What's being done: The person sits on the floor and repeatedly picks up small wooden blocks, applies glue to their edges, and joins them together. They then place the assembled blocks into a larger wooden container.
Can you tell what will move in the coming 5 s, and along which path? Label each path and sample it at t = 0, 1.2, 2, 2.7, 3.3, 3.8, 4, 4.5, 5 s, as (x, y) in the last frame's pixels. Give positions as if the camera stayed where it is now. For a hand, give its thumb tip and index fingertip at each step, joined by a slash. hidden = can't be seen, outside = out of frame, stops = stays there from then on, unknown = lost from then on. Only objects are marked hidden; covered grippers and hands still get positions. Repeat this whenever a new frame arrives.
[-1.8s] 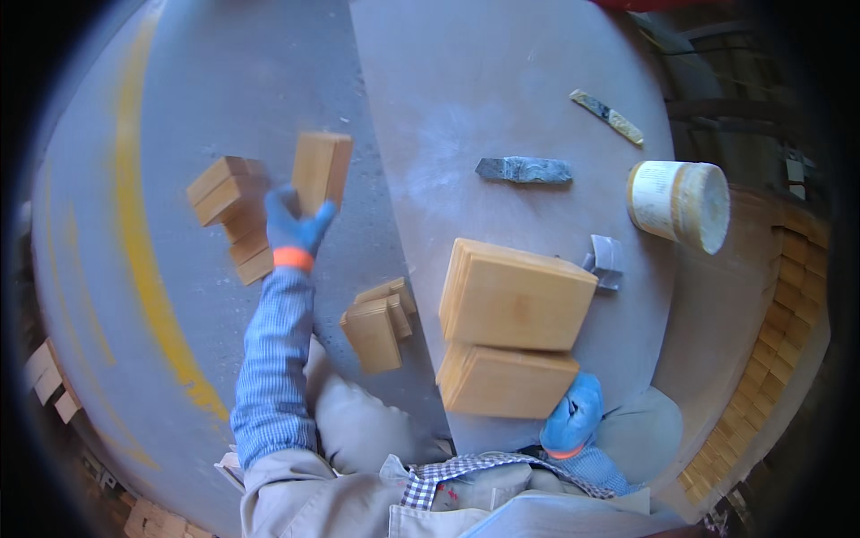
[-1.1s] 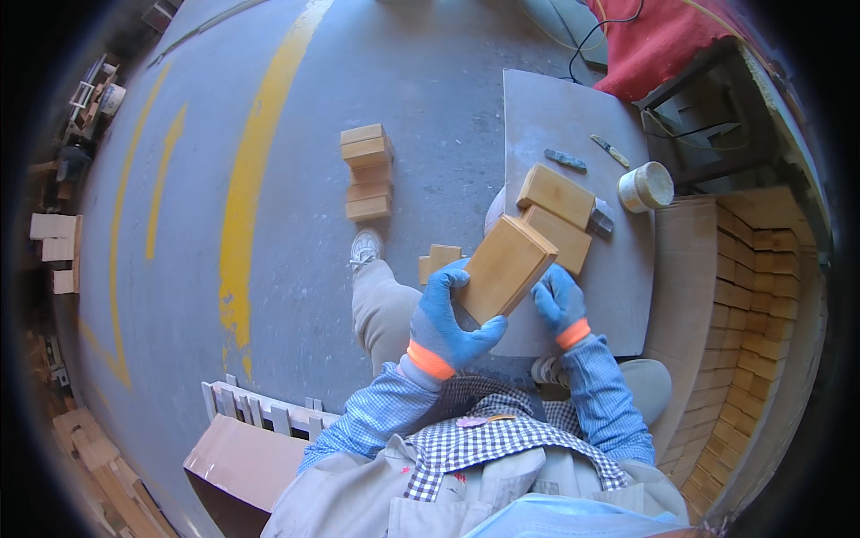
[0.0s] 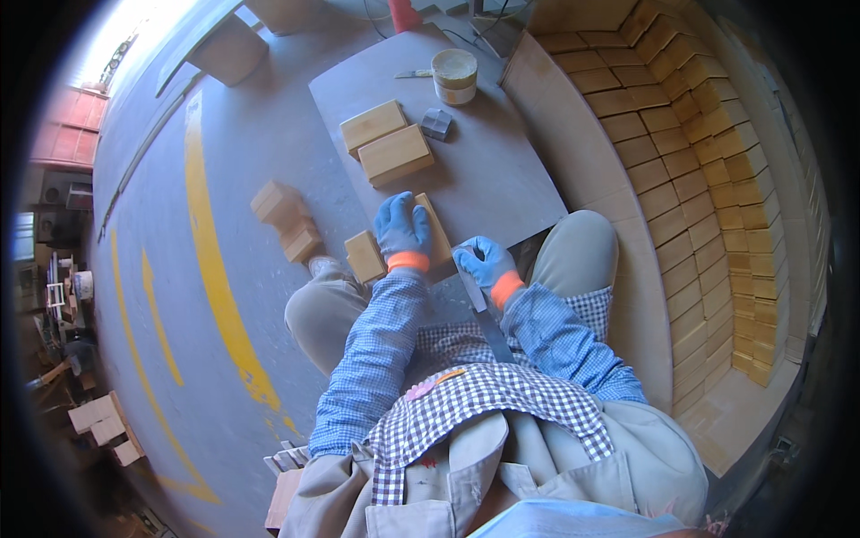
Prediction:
gray folded sandpaper strip: (469, 284) (475, 290) (476, 286) (478, 282) (475, 260) (467, 232) (466, 236) (465, 235) (466, 254)
left hand: (419, 209)/(408, 195) (418, 213)/(409, 200) (420, 214)/(411, 199) (419, 213)/(409, 199) (428, 214)/(421, 199) (430, 215)/(424, 205) (431, 216)/(426, 205) (429, 215)/(424, 205) (420, 238)/(395, 215)
right hand: (457, 254)/(459, 254) (460, 258)/(466, 258) (441, 217)/(450, 225) (451, 249)/(463, 256) (464, 228)/(469, 233) (457, 212)/(466, 218) (451, 209)/(459, 215) (449, 205)/(456, 211) (454, 225)/(456, 229)

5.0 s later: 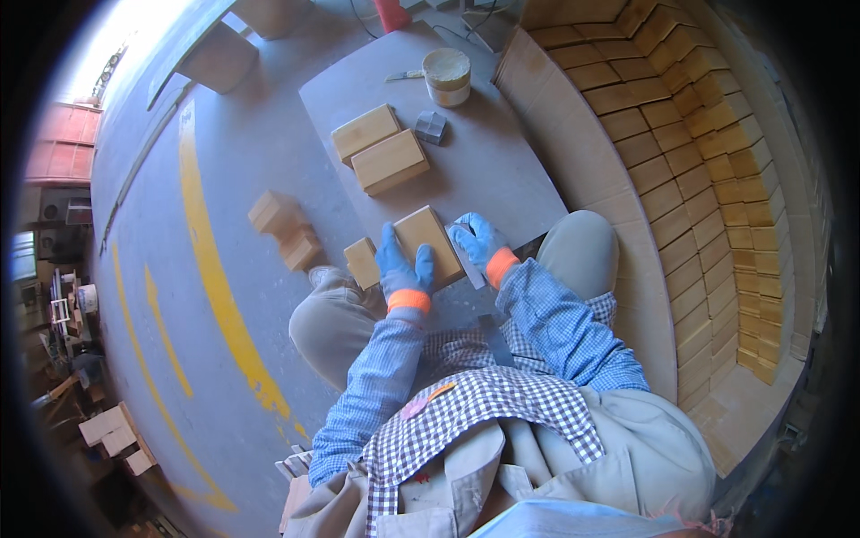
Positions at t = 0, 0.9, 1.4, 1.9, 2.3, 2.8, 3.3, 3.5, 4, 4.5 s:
gray folded sandpaper strip: (466, 260) (460, 247) (456, 239) (452, 230) (477, 293) (480, 275) (481, 282) (468, 242) (481, 271) (478, 291)
left hand: (418, 246)/(392, 223) (423, 224)/(413, 206) (424, 221)/(414, 205) (422, 220)/(413, 203) (412, 233)/(392, 217) (455, 268)/(430, 214) (452, 263)/(431, 217) (451, 261)/(431, 214) (434, 248)/(432, 213) (442, 276)/(415, 228)
right hand: (453, 231)/(455, 234) (442, 216)/(448, 217) (441, 215)/(449, 221) (434, 207)/(443, 210) (465, 263)/(468, 266) (465, 239)/(472, 241) (462, 238)/(470, 243) (454, 220)/(459, 225) (460, 233)/(466, 240) (467, 250)/(466, 255)

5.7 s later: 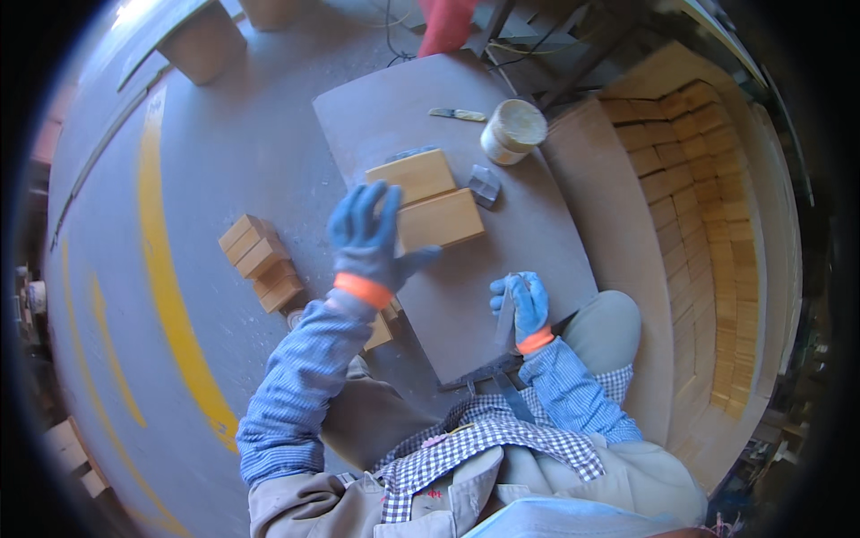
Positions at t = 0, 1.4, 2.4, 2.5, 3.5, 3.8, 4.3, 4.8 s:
stack of wooden blocks: (438, 222) (473, 305) (471, 314) (471, 316) (478, 312) (478, 311) (476, 310) (474, 317)
gray folded sandpaper strip: (505, 312) (507, 323) (500, 321) (502, 329) (482, 291) (495, 332) (506, 355) (507, 342)
left hand: (418, 250)/(386, 197) (483, 321)/(466, 277) (474, 318)/(439, 278) (469, 299)/(444, 267) (466, 281)/(454, 265) (466, 281)/(454, 266) (453, 289)/(429, 269) (470, 291)/(460, 286)
right hand: (512, 280)/(506, 281) (494, 287)/(498, 295) (490, 291)/(489, 295) (491, 298)/(491, 301) (472, 268)/(475, 273) (476, 297)/(481, 301) (500, 323)/(501, 326) (499, 306)/(503, 310)

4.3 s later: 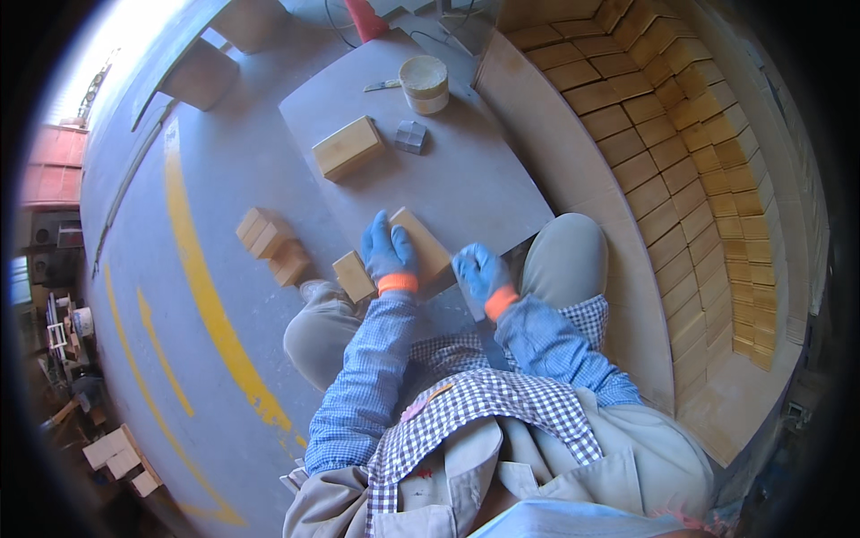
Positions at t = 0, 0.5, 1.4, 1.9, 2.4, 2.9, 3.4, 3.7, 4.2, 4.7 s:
gray folded sandpaper strip: (469, 293) (466, 279) (469, 285) (444, 312) (466, 290) (464, 296) (455, 274) (449, 260) (466, 294) (460, 278)
left hand: (400, 231)/(380, 218) (413, 229)/(408, 228) (413, 234)/(410, 233) (400, 237)/(392, 224) (400, 228)/(380, 212) (398, 230)/(385, 217) stops
right hand: (457, 261)/(461, 264) (450, 243)/(459, 248) (445, 249)/(455, 254) (443, 285)/(447, 283) (446, 262)/(452, 263) (449, 267)/(456, 269) (428, 238)/(438, 241) (430, 241)/(440, 244) (440, 257)/(451, 260) (441, 254)/(452, 259)

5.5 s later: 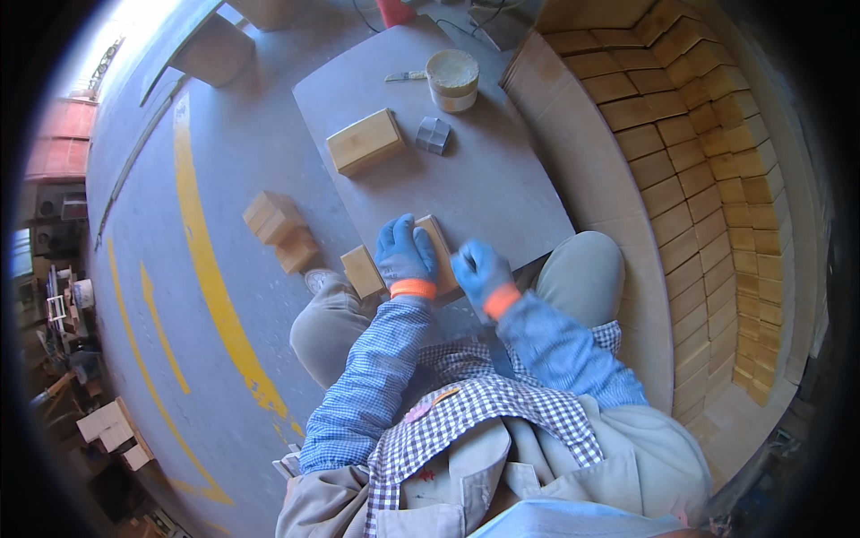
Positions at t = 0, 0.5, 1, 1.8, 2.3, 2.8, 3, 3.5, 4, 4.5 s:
stack of wooden blocks: (430, 256) (431, 253) (431, 253) (291, 239) (292, 238) (281, 241) stops
stack of wooden blocks: (364, 141) (364, 141) (364, 141) (364, 141) (364, 141) (373, 137) (397, 198) (422, 243) stops
gray folded sandpaper strip: (476, 296) (481, 306) (490, 320) (457, 250) (462, 253) (480, 256) (481, 264) (471, 262) (469, 266) (462, 236)
left hand: (420, 230)/(409, 217) (419, 228)/(409, 217) (421, 228)/(403, 212) (302, 258)/(276, 233) (288, 247)/(282, 232) (394, 165)/(371, 114) (406, 218)/(390, 170) (444, 258)/(422, 218) stops
right hand: (450, 250)/(461, 255) (454, 263)/(463, 270) (465, 285)/(471, 288) (448, 216)/(447, 220) (461, 224)/(462, 227) (480, 222)/(476, 227) (477, 233)/(476, 231) (459, 236)/(467, 237) (455, 227)/(465, 237) (449, 218)/(456, 224)

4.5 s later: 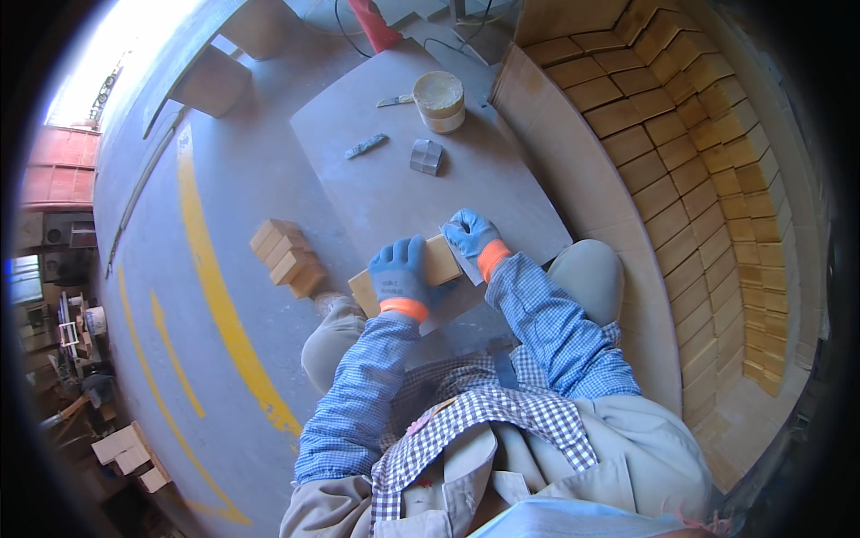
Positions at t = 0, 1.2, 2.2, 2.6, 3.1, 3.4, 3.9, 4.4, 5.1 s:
stack of wooden blocks: (426, 264) (432, 271) (431, 269) (424, 282) stops
gray folded sandpaper strip: (462, 254) hidden (481, 300) (480, 286) (482, 303) (464, 267) (472, 277) (466, 263) (480, 315)
left hand: (448, 275)/(424, 245) (419, 245)/(407, 231) (418, 244)/(406, 231) (411, 279)/(376, 261) (429, 256)/(424, 248) (429, 257)/(425, 250) (431, 254)/(425, 249) (429, 255)/(424, 248) (416, 259)/(393, 240)
right hand: (448, 237)/(455, 242) (417, 218)/(425, 218) (448, 264)/(457, 268) (464, 257)/(468, 261) (467, 271)/(475, 275) (455, 250)/(465, 255) (454, 250)/(462, 257) (449, 241)/(457, 248) (463, 287)/(468, 288)

